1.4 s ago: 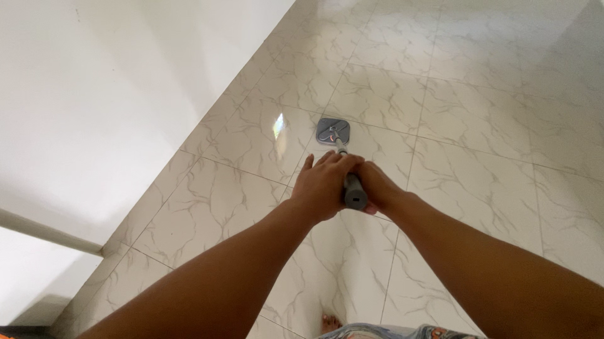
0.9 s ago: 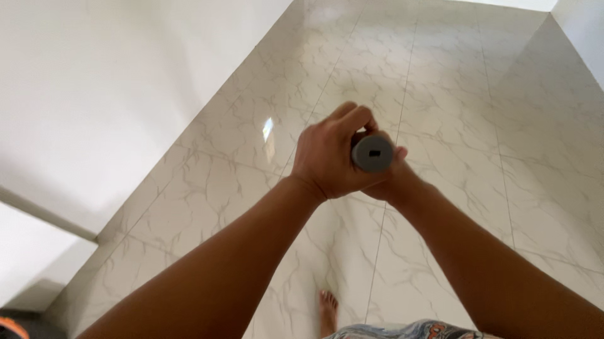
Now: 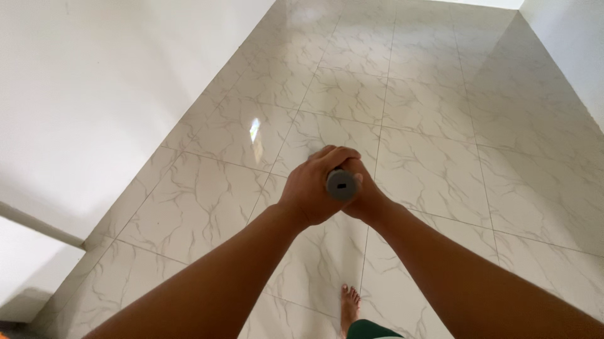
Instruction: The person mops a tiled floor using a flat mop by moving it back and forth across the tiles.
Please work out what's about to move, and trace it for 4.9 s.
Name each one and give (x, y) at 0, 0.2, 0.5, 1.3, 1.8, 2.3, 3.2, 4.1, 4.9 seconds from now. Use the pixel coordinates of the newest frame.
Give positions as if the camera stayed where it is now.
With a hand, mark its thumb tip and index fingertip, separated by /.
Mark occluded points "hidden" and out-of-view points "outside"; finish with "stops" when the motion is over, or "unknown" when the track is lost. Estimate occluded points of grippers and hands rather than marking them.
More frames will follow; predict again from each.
grey flat mop: (341, 185) (337, 175) (344, 162) (357, 170) (389, 107) (407, 135) (380, 149) (387, 129) (398, 214)
left hand: (359, 178)/(355, 159) (361, 170)/(350, 150) (363, 159)/(351, 141) (376, 169)/(357, 149) (417, 127)/(391, 122) (447, 152)/(421, 147) (409, 156)/(393, 147) (423, 126)/(394, 141) (424, 216)/(400, 213)
right hand: (317, 181)/(318, 175) (320, 170)/(316, 164) (332, 146)/(325, 146) (345, 170)/(341, 163) (352, 125)/(353, 130) (349, 146)/(360, 154) (364, 148)/(359, 136) (351, 144)/(355, 142) (341, 214)/(344, 202)

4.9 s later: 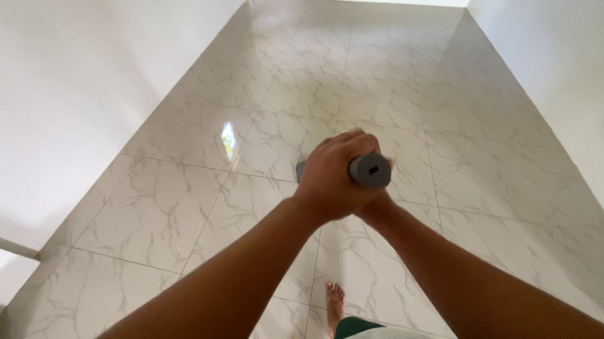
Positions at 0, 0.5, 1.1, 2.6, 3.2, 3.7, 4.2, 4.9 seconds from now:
grey flat mop: (368, 170) (353, 164) (366, 120) (423, 192) (386, 152) (391, 122) (397, 123) (433, 193)
left hand: (390, 166)/(369, 167) (367, 152)/(370, 130) (392, 114)/(375, 97) (462, 191)/(430, 201) (396, 150)/(400, 143) (417, 115)/(403, 113) (416, 123)/(411, 116) (484, 190)/(448, 214)
right hand: (316, 180)/(318, 168) (325, 162)/(331, 145) (353, 106)/(342, 110) (380, 189)/(376, 190) (359, 146)/(361, 149) (370, 125)/(369, 119) (373, 128)/(371, 118) (401, 182)/(389, 187)

